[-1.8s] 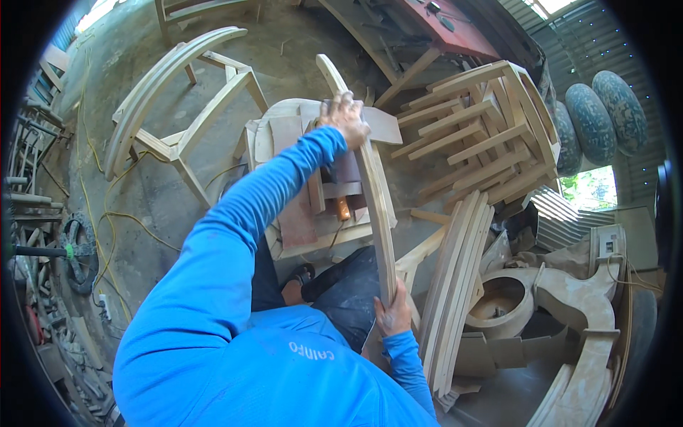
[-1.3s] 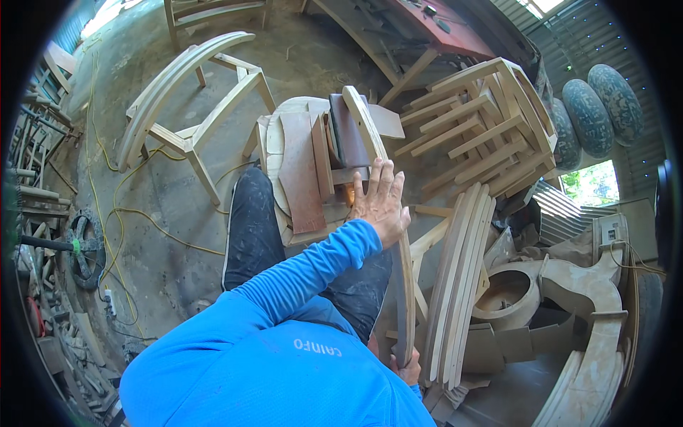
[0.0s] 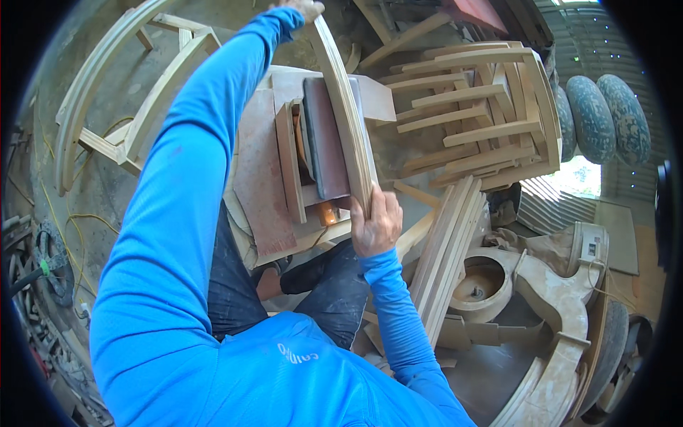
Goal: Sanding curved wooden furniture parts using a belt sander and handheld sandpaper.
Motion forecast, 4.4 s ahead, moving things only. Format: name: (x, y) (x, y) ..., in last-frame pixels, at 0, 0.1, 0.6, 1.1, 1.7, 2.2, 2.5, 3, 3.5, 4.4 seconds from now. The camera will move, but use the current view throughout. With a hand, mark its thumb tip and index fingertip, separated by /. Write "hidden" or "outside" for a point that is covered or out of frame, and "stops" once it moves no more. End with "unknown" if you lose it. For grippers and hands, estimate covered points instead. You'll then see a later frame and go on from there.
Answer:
long curved wooden rail: (346, 107) (344, 119) (356, 199) (346, 166) (338, 78) (336, 38) (327, 18) (330, 22) (334, 78) (355, 210)
left hand: (321, 14)/(320, 2) (327, 24)/(327, 3) (367, 176)/(363, 138) (345, 95)/(340, 62) (336, 30)/outside (336, 17)/outside (330, 17)/(330, 3) (324, 26)/(324, 20) (332, 26)/outside (368, 183)/(363, 133)
right hand: (354, 201)/(374, 184) (356, 223)/(374, 207) (349, 310)/(359, 300) (357, 286)/(369, 271) (340, 171)/(360, 148) (328, 69)/(346, 62) (320, 43)/(338, 42) (326, 59)/(343, 49) (347, 171)/(365, 151) (354, 321)/(363, 317)

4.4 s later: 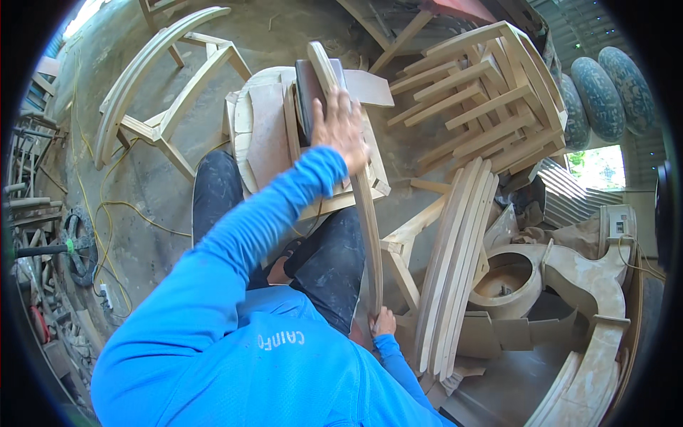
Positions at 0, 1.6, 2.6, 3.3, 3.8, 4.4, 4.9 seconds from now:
long curved wooden rail: (361, 181) (347, 56) (326, 51) (355, 151) (358, 194) (346, 123) (330, 59)
left hand: (362, 140)/(352, 98) (335, 24)/(336, 18) (325, 28)/(314, 12) (365, 143)/(353, 100) (372, 216)/(370, 172) (341, 67)/(330, 34) (335, 37)/(322, 11)
right hand: (369, 315)/(379, 311) (347, 111)/(355, 93) (335, 101)/(349, 88) (368, 274)/(378, 263) (362, 301)/(369, 292) (360, 220)/(373, 205) (335, 100)/(347, 86)

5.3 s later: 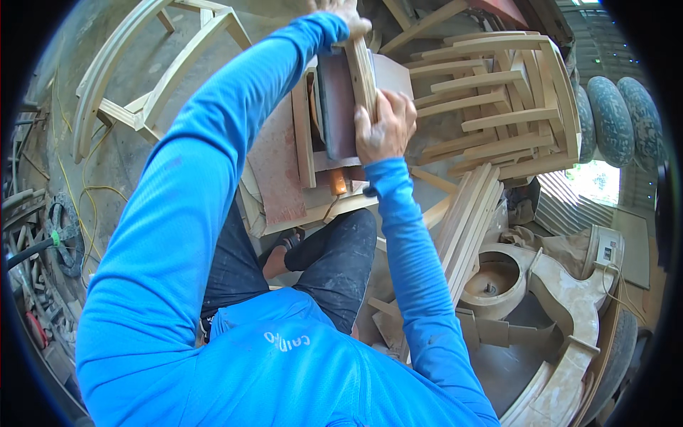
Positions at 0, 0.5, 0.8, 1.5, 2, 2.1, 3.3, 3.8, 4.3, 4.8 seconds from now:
long curved wooden rail: (356, 48) (371, 153) (376, 202) (392, 200) (522, 255) (543, 279) (551, 187) (539, 9) (559, 50) (503, 218)
left hand: (366, 34)/outside (387, 173)/(385, 122) (384, 159)/(385, 106) (396, 123)/(385, 77) (446, 139)/(455, 124) (463, 160)/(471, 145) (446, 89)/(447, 69) (487, 65)/(465, 40) (455, 60)/(443, 43) (445, 120)/(446, 105)
right hand: (360, 114)/(376, 95) (370, 265)/(384, 249) (363, 310)/(370, 300) (387, 333)/(395, 323) (504, 407)/(516, 406) (530, 425)/outside unknown

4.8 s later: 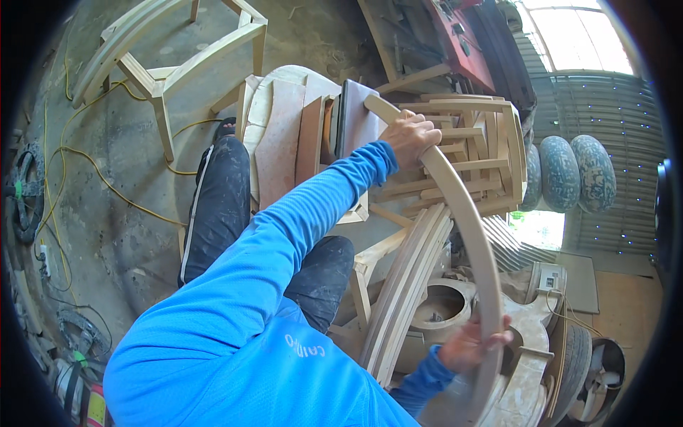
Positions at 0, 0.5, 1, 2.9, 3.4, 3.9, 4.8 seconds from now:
long curved wooden rail: (470, 219) (486, 94) (537, 189) (541, 240) (510, 130) (485, 170) (388, 267)
left hand: (430, 156)/(434, 145) (452, 123)/(440, 109) (469, 183)/(475, 163) (474, 207)/(445, 176) (493, 163)/(458, 141) (453, 177)/(433, 143) (386, 191)/(389, 167)
right hand: (504, 344)/(506, 336) (608, 65)/(596, 57) unknown

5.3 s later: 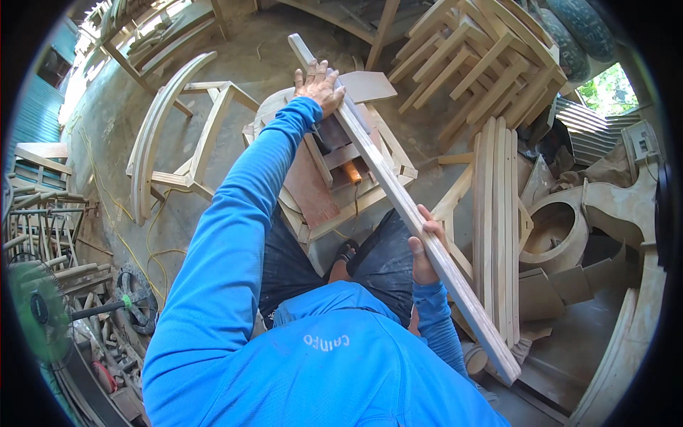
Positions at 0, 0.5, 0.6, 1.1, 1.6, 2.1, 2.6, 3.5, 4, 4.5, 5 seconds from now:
long curved wooden rail: (395, 192) (460, 256) (454, 244) (397, 177) (387, 176) (425, 235) (370, 158) (393, 193) (382, 176) (343, 112) (334, 85)
left hand: (344, 91)/(336, 74) (413, 180)/(404, 161) (406, 169)/(395, 150) (356, 104)/(349, 87) (331, 81)/(328, 64) (380, 149)/(369, 120) (332, 77)/(323, 54) (377, 150)/(359, 118) (369, 130)/(353, 101) (321, 55)/(309, 31) (304, 20)/(294, 4)
right hand: (412, 242)/(426, 230) (521, 361)/(539, 343) (522, 354)/(543, 335) (438, 258)/(453, 246) (430, 261)/(441, 237) (520, 401)/(530, 383) (464, 327)/(473, 304) (494, 359)/(500, 338) (475, 340)/(484, 321) (410, 236)/(418, 216) (375, 166)/(383, 146)

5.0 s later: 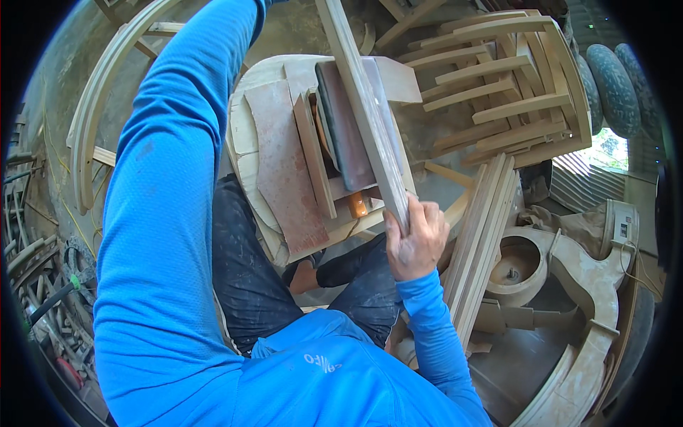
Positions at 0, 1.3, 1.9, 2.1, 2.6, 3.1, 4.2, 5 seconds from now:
long curved wooden rail: (355, 80) (404, 240) (397, 210) (380, 152) (347, 70) (335, 25) (377, 177) (368, 133)
left hand: outside (397, 182)/(383, 131) (385, 133)/(371, 89) (360, 66)/(346, 27) outside outside (392, 180)/(377, 128) (372, 93)/(359, 52)
right hand: (387, 215)/(405, 193) (450, 383)/(460, 366) (445, 363)/(459, 347) (431, 325)/(447, 305) (391, 221)/(406, 195) (352, 111)/(369, 84) (412, 318)/(422, 299) (406, 259)/(415, 232)

